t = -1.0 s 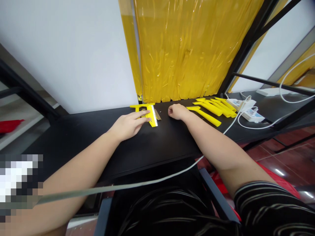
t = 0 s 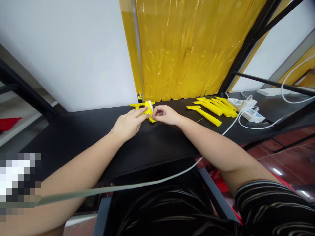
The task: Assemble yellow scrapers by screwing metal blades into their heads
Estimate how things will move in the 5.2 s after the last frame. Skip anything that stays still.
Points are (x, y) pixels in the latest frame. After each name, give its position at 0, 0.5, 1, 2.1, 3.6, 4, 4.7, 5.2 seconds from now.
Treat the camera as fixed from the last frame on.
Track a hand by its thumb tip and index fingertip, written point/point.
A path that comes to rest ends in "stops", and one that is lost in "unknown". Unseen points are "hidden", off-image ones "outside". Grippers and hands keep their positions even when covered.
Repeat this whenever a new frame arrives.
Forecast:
yellow scraper with metal blade: (147, 113) (148, 114) (150, 116) (147, 114) (138, 126) (138, 125) (142, 125) (147, 120)
tiny metal screw: hidden hidden hidden (171, 114) (154, 110) (153, 110) (152, 108) hidden
left hand: (142, 120)/(149, 117) (142, 121)/(151, 118) (143, 121)/(152, 118) (143, 121)/(150, 118) (147, 118)/(143, 110) (147, 117)/(142, 108) (151, 118)/(145, 111) (149, 123)/(154, 118)
right hand: (152, 120)/(155, 118) (152, 121)/(158, 116) (152, 120)/(156, 113) (174, 116)/(171, 115) (152, 113)/(157, 109) (153, 111)/(154, 111) (152, 106)/(152, 109) (153, 113)/(151, 112)

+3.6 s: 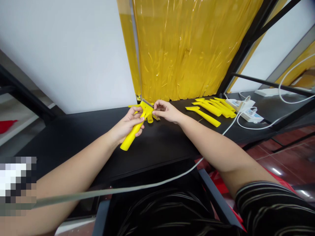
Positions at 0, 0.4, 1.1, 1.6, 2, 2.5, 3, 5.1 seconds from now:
yellow scraper with metal blade: (136, 127) (137, 126) (140, 126) (146, 121) (144, 120) (139, 126) (141, 122) (141, 121)
left hand: (146, 119)/(142, 111) (145, 118)/(140, 109) (149, 119)/(144, 112) (147, 124)/(153, 119) (147, 123)/(151, 118) (149, 117)/(142, 110) unknown
right hand: (151, 114)/(156, 110) (152, 112)/(153, 112) (150, 107)/(151, 110) (152, 114)/(150, 113) (150, 110)/(150, 112) (150, 111)/(152, 110) (148, 106)/(150, 111) (149, 107)/(152, 110)

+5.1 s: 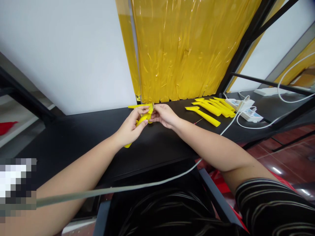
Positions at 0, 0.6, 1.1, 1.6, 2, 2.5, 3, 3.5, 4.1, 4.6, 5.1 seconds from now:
yellow scraper with metal blade: (141, 121) (140, 126) (140, 125) (142, 121) (140, 122) (134, 122) stops
small red-handled screwdriver: (196, 123) (196, 123) (196, 123) (196, 123) (193, 124) (191, 126) (167, 97) (161, 104) (160, 104) (159, 105) (158, 108)
left hand: (150, 123)/(147, 116) (149, 118)/(143, 111) (150, 120)/(144, 112) (149, 124)/(148, 117) (147, 122)/(144, 114) (141, 115)/(134, 107) (138, 114)/(132, 106) (137, 113)/(131, 106) (138, 114)/(131, 106) (140, 115)/(132, 108) (140, 115)/(133, 108)
right hand: (149, 107)/(152, 110) (152, 111)/(153, 111) (152, 111)/(153, 111) (151, 109)/(151, 110) (152, 108)/(155, 112) (193, 128)/(191, 127) (167, 97)/(167, 94) (160, 106)/(161, 104) (160, 106)/(161, 105) (159, 103)/(161, 106) (158, 106)/(162, 111)

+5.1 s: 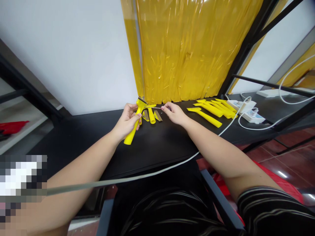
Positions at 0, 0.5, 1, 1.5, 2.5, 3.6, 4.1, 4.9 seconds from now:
yellow scraper with metal blade: (136, 121) (136, 121) (142, 121) (146, 114) (142, 117) (136, 115) (137, 117) (141, 121)
small red-handled screwdriver: (161, 108) (162, 109) (164, 109) (164, 109) (165, 108) (165, 111) (166, 104) (173, 102)
tiny metal screw: (161, 113) (161, 113) (161, 113) (161, 113) (161, 113) hidden (162, 104) (165, 108)
left hand: (144, 115)/(137, 109) (145, 116)/(138, 110) (149, 116)/(144, 109) (154, 111)/(150, 101) (149, 113)/(146, 106) (141, 110)/(139, 101) (144, 110)/(142, 103) (149, 114)/(148, 109)

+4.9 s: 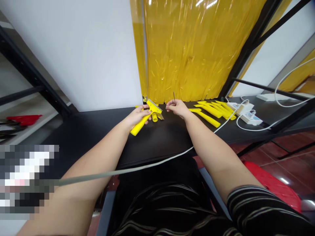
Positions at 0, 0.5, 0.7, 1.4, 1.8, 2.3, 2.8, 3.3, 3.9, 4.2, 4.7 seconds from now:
yellow scraper with metal blade: (144, 118) (145, 119) (146, 121) (147, 121) (147, 121) (147, 121) (143, 117) (143, 119) (150, 123) (150, 123) (153, 125)
small red-handled screwdriver: (174, 101) (175, 100) (165, 104) (166, 103) (168, 102) (163, 105) (166, 98) (177, 93) (164, 99) (164, 100) (166, 101)
tiny metal screw: (166, 107) (164, 104) (157, 108) (158, 109) (158, 108) hidden hidden hidden hidden hidden hidden
left hand: (152, 113)/(151, 107) (153, 113)/(153, 108) (156, 115)/(154, 109) (157, 116)/(155, 109) (157, 115)/(156, 109) (156, 114)/(154, 108) (150, 109)/(146, 103) (150, 111)/(150, 107) (158, 117)/(158, 116) (159, 116)/(159, 115) (161, 118)/(161, 116)
right hand: (166, 108)/(167, 106) (163, 105)/(165, 103) (158, 110)/(158, 108) (157, 110)/(159, 108) (157, 108)/(163, 108) (160, 109)/(161, 105) (165, 101)/(166, 98) (174, 90)/(177, 92) (162, 98)/(166, 84) (162, 99)/(166, 86) (163, 98)/(165, 90)

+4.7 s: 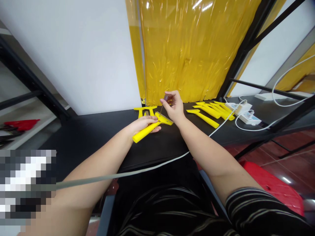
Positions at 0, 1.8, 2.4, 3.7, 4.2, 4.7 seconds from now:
yellow scraper with metal blade: (152, 127) (152, 127) (151, 127) (142, 117) stops
left hand: (160, 120)/(159, 118) (158, 120)/(159, 118) (159, 120)/(160, 118) (147, 112)/(145, 102) stops
right hand: (161, 100)/(163, 92) (166, 97)/(162, 92) (165, 99)/(163, 93) (159, 107)/(163, 106) (160, 103)/(164, 108) (160, 104)/(162, 112)

